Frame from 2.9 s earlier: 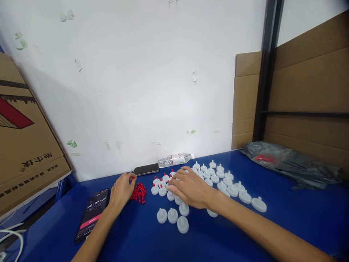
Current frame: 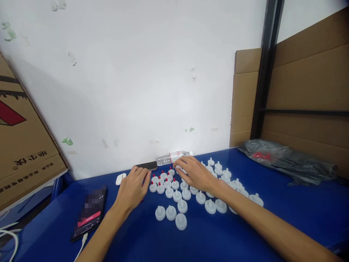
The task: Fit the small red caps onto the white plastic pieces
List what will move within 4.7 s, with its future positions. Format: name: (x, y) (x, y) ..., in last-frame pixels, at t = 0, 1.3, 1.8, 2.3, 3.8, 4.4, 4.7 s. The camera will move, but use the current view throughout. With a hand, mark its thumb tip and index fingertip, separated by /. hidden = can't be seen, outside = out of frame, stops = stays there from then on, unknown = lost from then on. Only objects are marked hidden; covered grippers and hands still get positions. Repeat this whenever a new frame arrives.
white plastic piece: (161, 189) (168, 179) (168, 177) (197, 148) hidden hidden hidden
left hand: (151, 174)/(150, 177) (163, 180)/(165, 178) (164, 177)/(161, 189) (141, 169)/(138, 180) (130, 182)/(127, 187) (130, 173)/(129, 181) (147, 172)/(145, 182)
right hand: (178, 169)/(173, 169) (168, 184)/(164, 175) (169, 180)/(164, 174) (195, 149)/(194, 143) (185, 169)/(185, 171) (172, 189)/(173, 189) (169, 188)/(170, 178)

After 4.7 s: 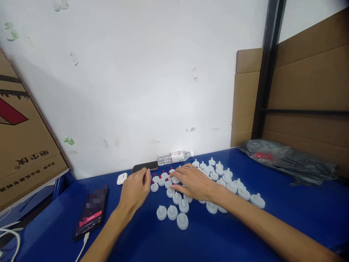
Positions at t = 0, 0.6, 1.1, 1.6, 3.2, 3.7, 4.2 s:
white plastic piece: (168, 184) (165, 177) (182, 162) hidden hidden hidden hidden
left hand: (148, 171)/(146, 182) (165, 182)/(162, 186) (144, 170)/(140, 184) (136, 171)/(132, 176) (134, 176)/(132, 178) stops
right hand: (171, 188)/(171, 178) (174, 184)/(169, 188) (184, 168)/(180, 170) (174, 187)/(172, 188) unknown

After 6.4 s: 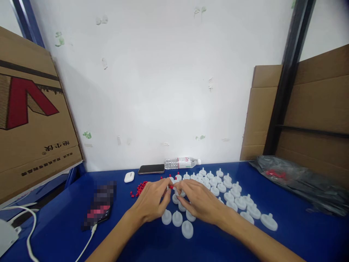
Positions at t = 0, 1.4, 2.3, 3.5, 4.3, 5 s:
white plastic piece: hidden hidden (170, 182) (183, 172) hidden hidden
left hand: (170, 189)/(170, 192) (136, 183)/(134, 183) (165, 181)/(166, 183) (151, 166)/(149, 182) (138, 175)/(140, 177) (135, 181)/(137, 182)
right hand: (182, 197)/(179, 198) (179, 189)/(173, 185) (173, 183)/(172, 188) (180, 174)/(177, 169) (179, 179)/(179, 184) (174, 181)/(174, 174)

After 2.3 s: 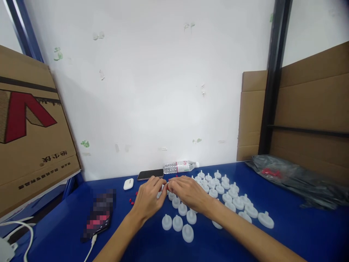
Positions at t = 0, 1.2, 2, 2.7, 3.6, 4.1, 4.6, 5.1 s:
white plastic piece: (167, 191) (167, 191) (167, 191) (167, 191) (173, 191) (172, 191) (184, 170) hidden
white plastic piece: (170, 187) (182, 176) hidden hidden hidden hidden hidden hidden
left hand: (165, 186)/(166, 188) (150, 172)/(149, 188) (138, 182)/(140, 183) (135, 188)/(137, 189) (163, 184)/(165, 179) (168, 185)/(168, 190) (147, 168)/(144, 183) (146, 177)/(145, 181)
right hand: (172, 187)/(172, 193) (179, 178)/(175, 173) (178, 184)/(178, 188) (174, 186)/(173, 178) (170, 193)/(169, 193) (170, 195)/(172, 195) (182, 175)/(178, 177) (176, 181)/(174, 175)

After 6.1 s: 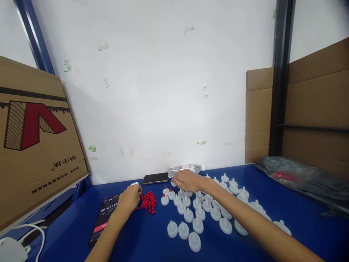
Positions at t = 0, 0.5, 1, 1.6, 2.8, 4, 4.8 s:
white plastic piece: (174, 183) (176, 175) (168, 180) (165, 180) hidden hidden hidden
white plastic piece: hidden hidden hidden hidden (176, 187) (168, 182) (167, 183)
left hand: (138, 193)/(141, 194) (143, 179)/(147, 181) (163, 186)/(162, 189) (159, 179)/(158, 189) (139, 187)/(140, 192) (154, 181)/(156, 180) (160, 182)/(163, 184)
right hand: (174, 181)/(177, 187) (172, 178)/(173, 179) (168, 184)/(164, 182) (162, 184)/(162, 179) (175, 185)/(176, 186) (169, 185)/(166, 184) (166, 189)/(166, 184)

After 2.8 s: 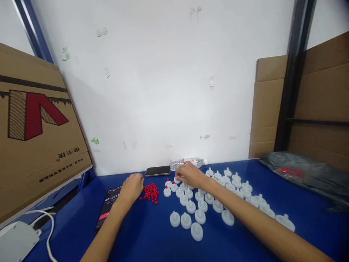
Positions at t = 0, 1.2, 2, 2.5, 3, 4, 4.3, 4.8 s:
white plastic piece: (167, 192) (167, 192) (167, 192) (167, 192) (167, 192) (168, 193) (171, 182) (168, 177)
white plastic piece: (177, 180) (170, 175) (169, 175) (168, 173) hidden hidden hidden hidden
small red cap: (166, 187) (166, 187) (166, 187) (166, 187) (166, 187) hidden hidden (164, 175)
left hand: (140, 179)/(141, 184) (155, 173)/(157, 172) (162, 175)/(165, 176) (163, 169)/(159, 182) (144, 175)/(143, 179) (138, 188)/(140, 187) (140, 185)/(140, 186) (165, 176)/(162, 182)
right hand: (176, 178)/(177, 178) (170, 178)/(167, 177) (168, 182)/(167, 176) (170, 171)/(170, 176) (173, 173)/(170, 174) (167, 198)/(166, 195) (165, 186)/(168, 182) (168, 181)/(166, 175)

